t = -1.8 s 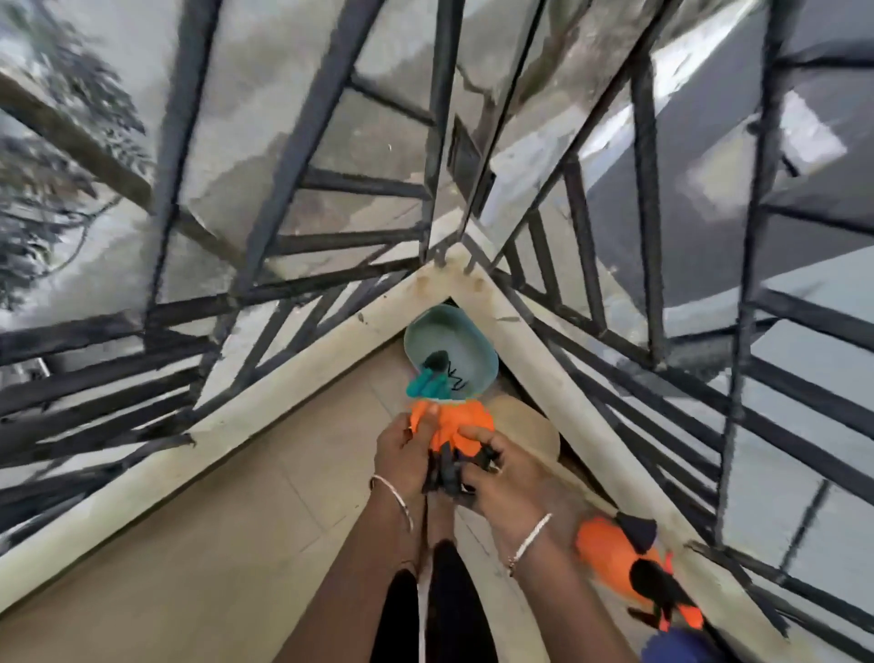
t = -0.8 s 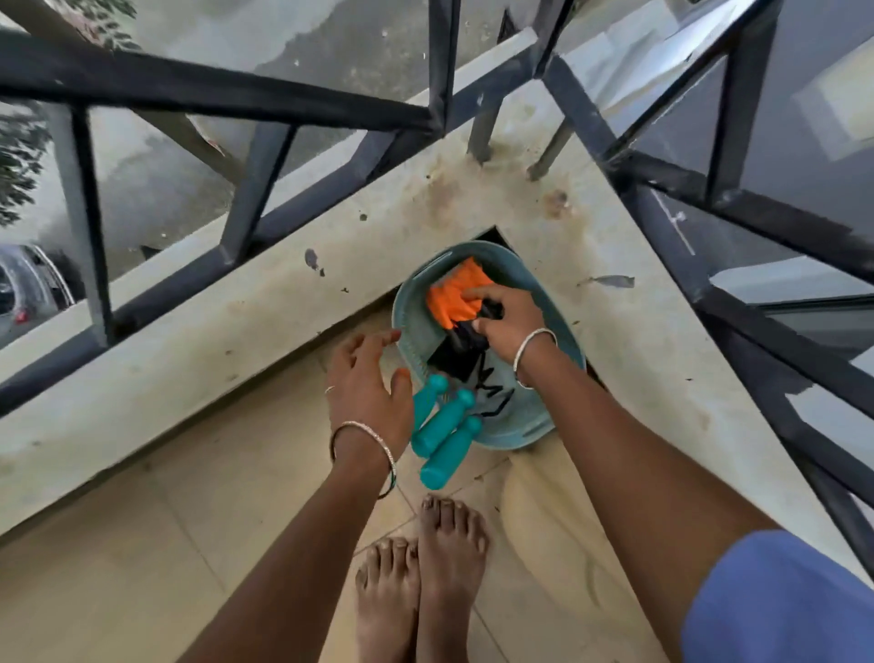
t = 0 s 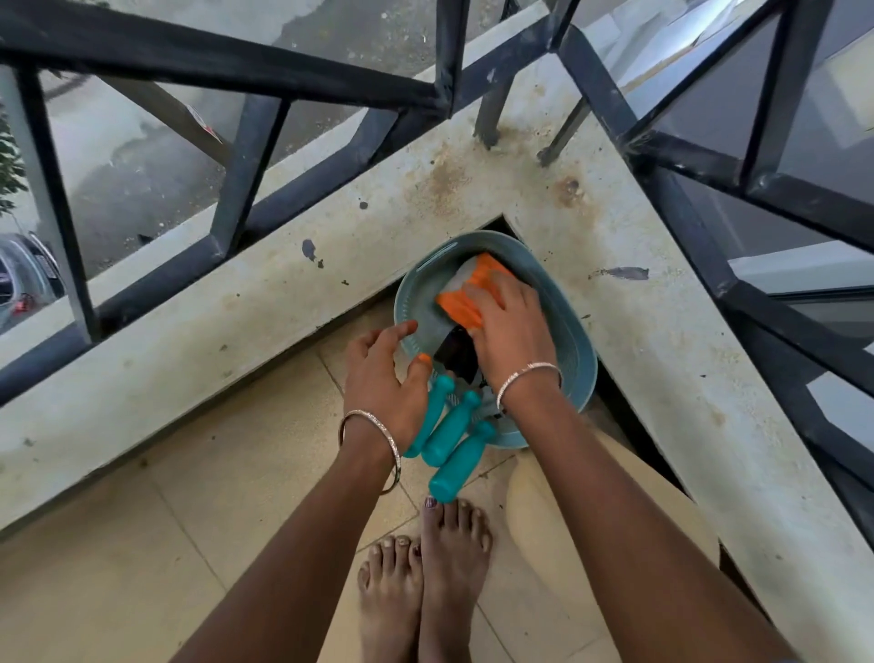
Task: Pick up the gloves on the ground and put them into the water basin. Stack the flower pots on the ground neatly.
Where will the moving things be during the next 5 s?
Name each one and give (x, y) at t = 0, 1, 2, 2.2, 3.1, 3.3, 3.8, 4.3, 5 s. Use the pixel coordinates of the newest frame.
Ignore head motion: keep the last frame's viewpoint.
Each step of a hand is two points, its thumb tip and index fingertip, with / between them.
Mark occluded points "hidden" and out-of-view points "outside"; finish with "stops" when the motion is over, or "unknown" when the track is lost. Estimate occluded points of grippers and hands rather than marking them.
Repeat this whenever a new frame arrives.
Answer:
left hand: (422, 350)/(412, 318) (304, 559)/(338, 517) unknown
right hand: (482, 322)/(473, 284) (678, 529)/(664, 491) unknown

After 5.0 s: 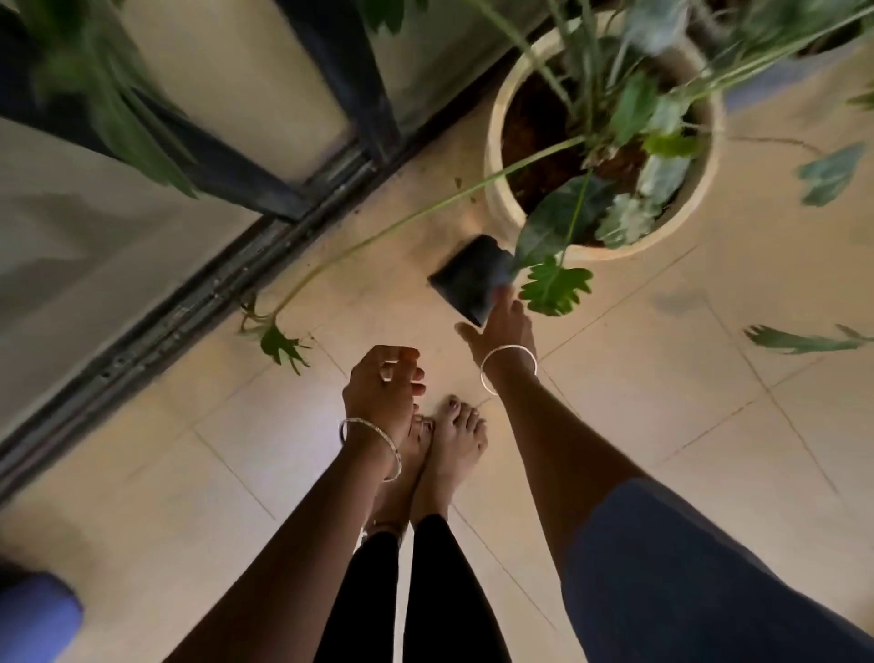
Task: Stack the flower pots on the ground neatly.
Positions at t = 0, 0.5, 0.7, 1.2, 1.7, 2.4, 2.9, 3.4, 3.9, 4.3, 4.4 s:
black plastic flower pot: (474, 279) (439, 348) (485, 381) hidden hidden hidden hidden hidden hidden outside outside
left hand: (408, 358)/(419, 357) (380, 362)/(384, 362) (351, 374)/(378, 405) unknown
right hand: (461, 324)/(494, 303) (476, 368)/(486, 357) (544, 461)/(556, 435) unknown

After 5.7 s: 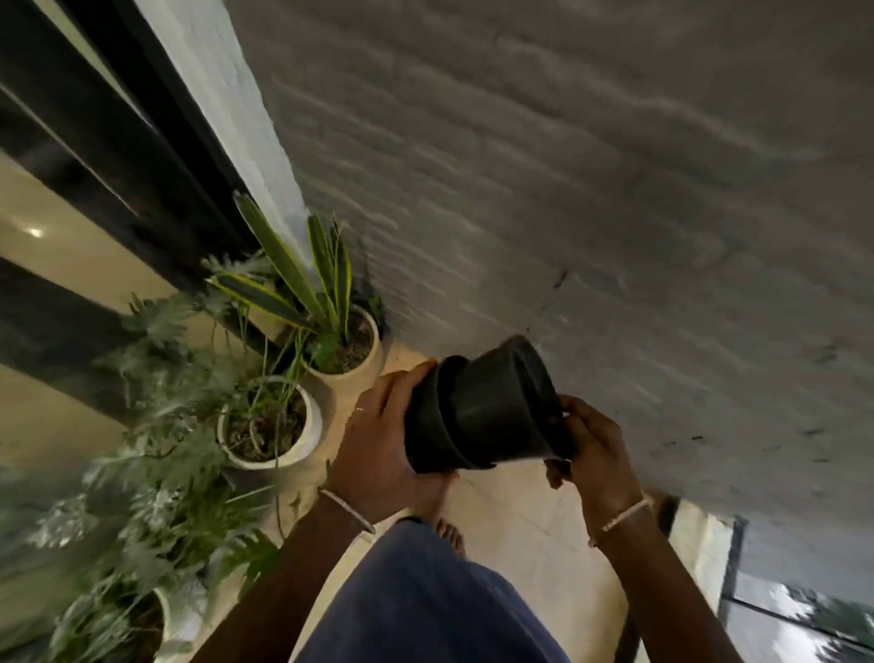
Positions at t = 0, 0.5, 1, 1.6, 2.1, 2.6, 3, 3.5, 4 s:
black plastic flower pot: (434, 417) (524, 550) outside outside hidden hidden outside outside outside
black plastic flower pot: (503, 403) (587, 464) outside outside hidden outside outside outside outside
left hand: (463, 476)/(434, 364) outside/(533, 394) outside unknown
right hand: (563, 415)/(536, 411) (620, 465)/(565, 300) unknown

